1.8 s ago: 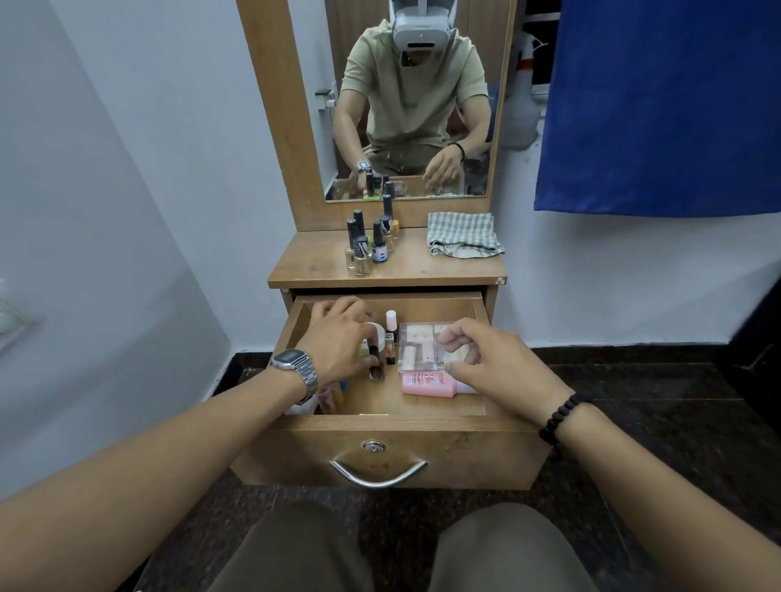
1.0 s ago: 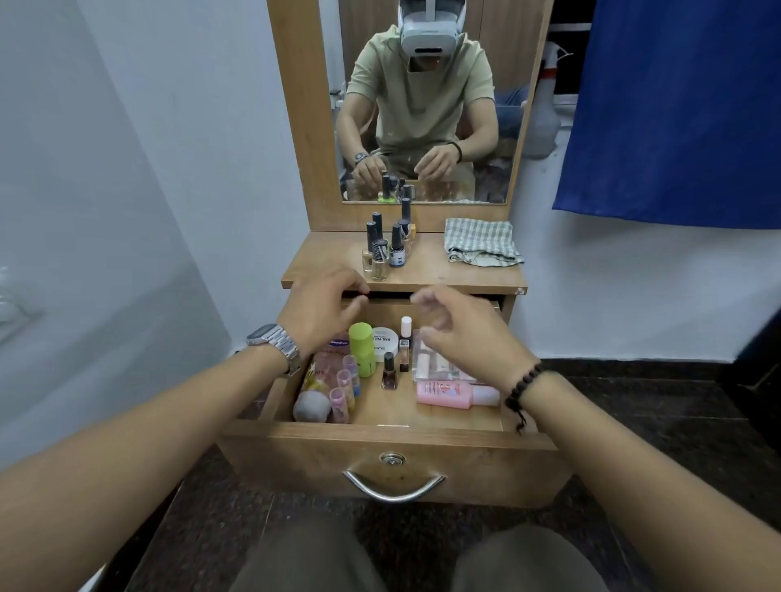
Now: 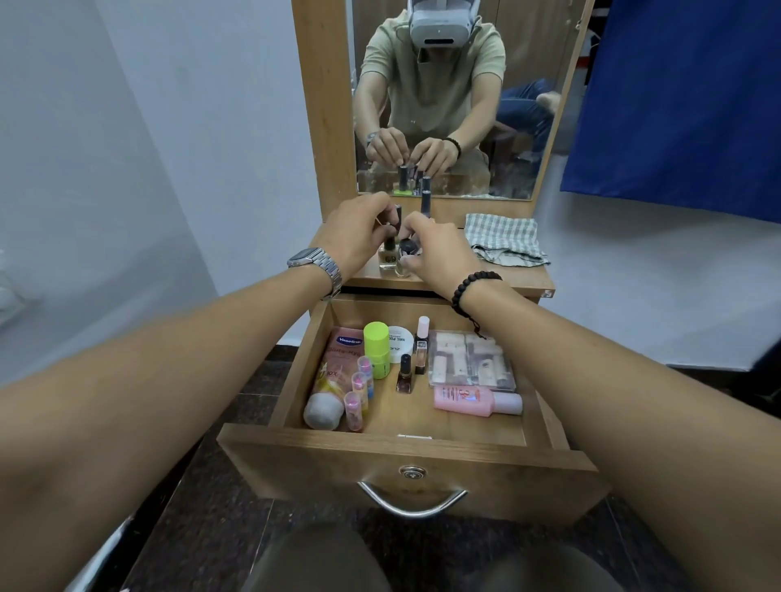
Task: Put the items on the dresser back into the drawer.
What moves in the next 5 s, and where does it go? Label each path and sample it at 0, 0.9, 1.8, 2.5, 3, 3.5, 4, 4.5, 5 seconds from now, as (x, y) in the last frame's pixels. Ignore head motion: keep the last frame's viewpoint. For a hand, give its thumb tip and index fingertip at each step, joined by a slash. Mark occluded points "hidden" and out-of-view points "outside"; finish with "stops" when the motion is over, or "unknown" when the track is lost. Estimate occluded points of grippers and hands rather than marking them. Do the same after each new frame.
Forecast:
square pale yellow nail polish bottle: (388, 253) (397, 383) (386, 387) (384, 379) stops
round clear nail polish bottle with dark cap: (405, 258) (430, 381) (423, 386) (426, 380) stops
lime green nail polish bottle: (401, 230) (401, 230) (401, 230) (401, 230) (390, 240) (384, 378) (383, 406) stops
pale blue nail polish bottle with black cap: (417, 245) (417, 245) (417, 245) (417, 245) (414, 248) (421, 276) (433, 391) (416, 405) (415, 406)
left hand: (391, 227)/(392, 223) (398, 363)/(396, 347) (392, 364)/(382, 354) (388, 222)/(401, 194) (387, 215)/(392, 210) (386, 354)/(394, 338) (384, 395)/(393, 390) (381, 386)/(384, 390) (410, 370)/(393, 365)
right hand: (405, 261)/(404, 241) (438, 381)/(426, 364) (432, 388)/(418, 361) (440, 258)/(426, 219) (419, 239)/(406, 232) (434, 258)/(421, 253) (445, 373)/(429, 372) (426, 387)/(410, 388) (414, 391)/(421, 387)

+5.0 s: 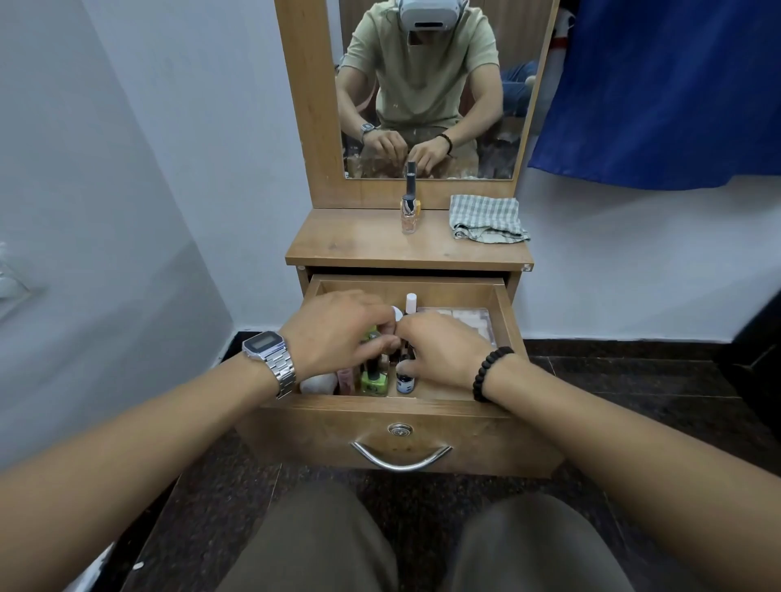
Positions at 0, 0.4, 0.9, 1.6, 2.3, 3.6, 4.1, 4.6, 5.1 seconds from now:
clear pinkish nail polish bottle with dark cap: (409, 216) (409, 216) (409, 216) (406, 213) (400, 206) (467, 334) (489, 374) (493, 379) (491, 383)
orange-yellow nail polish bottle: (412, 199) (412, 199) (412, 199) (412, 199) (412, 199) (416, 207) (416, 211) (424, 265) (454, 333)
left hand: (397, 339)/(382, 336) (416, 279)/(404, 279) (415, 224)/(392, 201) (402, 215)/(397, 217) (393, 214)/(389, 199) (417, 185)/(418, 175) (416, 181)/(414, 176) (432, 232)/(415, 226) (462, 299)/(444, 291)
right hand: (403, 361)/(410, 357) (419, 302)/(420, 295) (442, 217)/(426, 176) (419, 197)/(399, 175) (423, 182)/(404, 175) (466, 339)/(458, 323) (487, 377)/(475, 368) (495, 377)/(479, 373) (438, 330)/(456, 322)

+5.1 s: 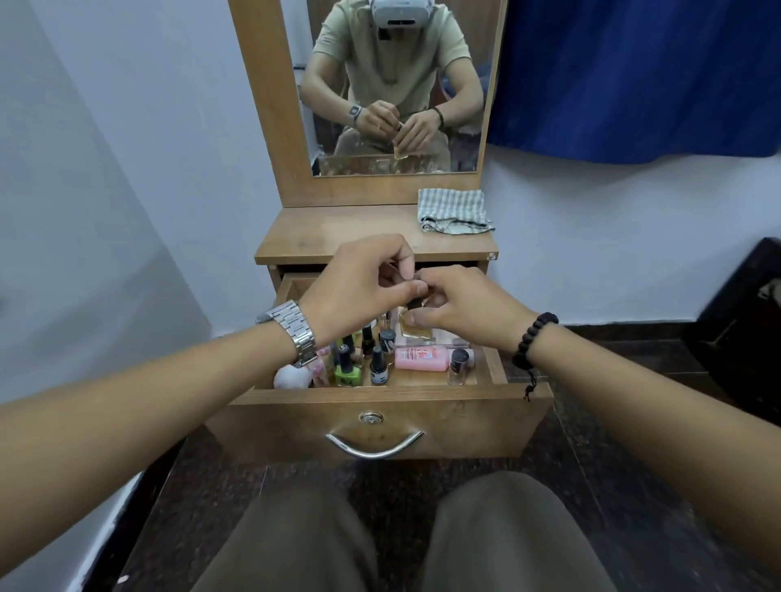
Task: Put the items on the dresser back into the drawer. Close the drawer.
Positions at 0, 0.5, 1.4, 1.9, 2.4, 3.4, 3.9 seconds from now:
wooden drawer with metal handle: (376, 385) (376, 385) (376, 385) (371, 388) (371, 345) (378, 298) (376, 291)
orange-yellow nail polish bottle: (416, 320) (419, 343) (409, 369) (406, 372) (406, 372) hidden hidden
left hand: (423, 288)/(406, 281) (349, 335)/(346, 335) (326, 357)/(329, 353) (305, 402)/(320, 381) (314, 354)/(322, 304) (311, 300)/(321, 251) (308, 287)/(319, 249)
right hand: (402, 319)/(420, 311) (417, 342)/(415, 335) (410, 374)/(398, 360) (440, 418)/(439, 396) (441, 361)/(423, 347) (449, 291)/(423, 247) (448, 281)/(420, 248)

